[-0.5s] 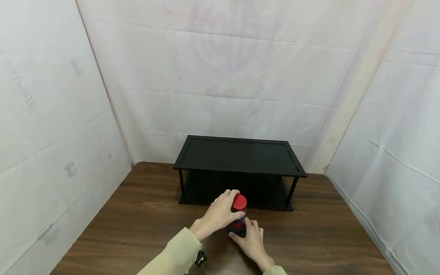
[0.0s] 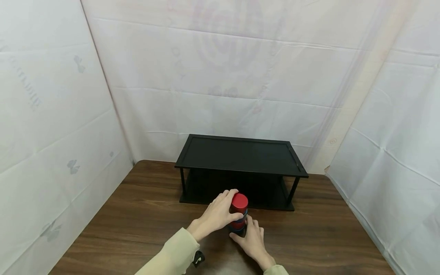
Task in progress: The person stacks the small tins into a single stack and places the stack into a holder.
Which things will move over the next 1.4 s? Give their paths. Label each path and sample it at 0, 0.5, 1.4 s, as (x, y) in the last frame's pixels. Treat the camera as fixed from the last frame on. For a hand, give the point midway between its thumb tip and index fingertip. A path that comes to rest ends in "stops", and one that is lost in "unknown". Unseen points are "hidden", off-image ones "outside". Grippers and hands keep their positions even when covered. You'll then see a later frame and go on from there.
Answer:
left hand: (236, 204) (228, 204) (213, 194)
right hand: (231, 226) (232, 224) (241, 224)

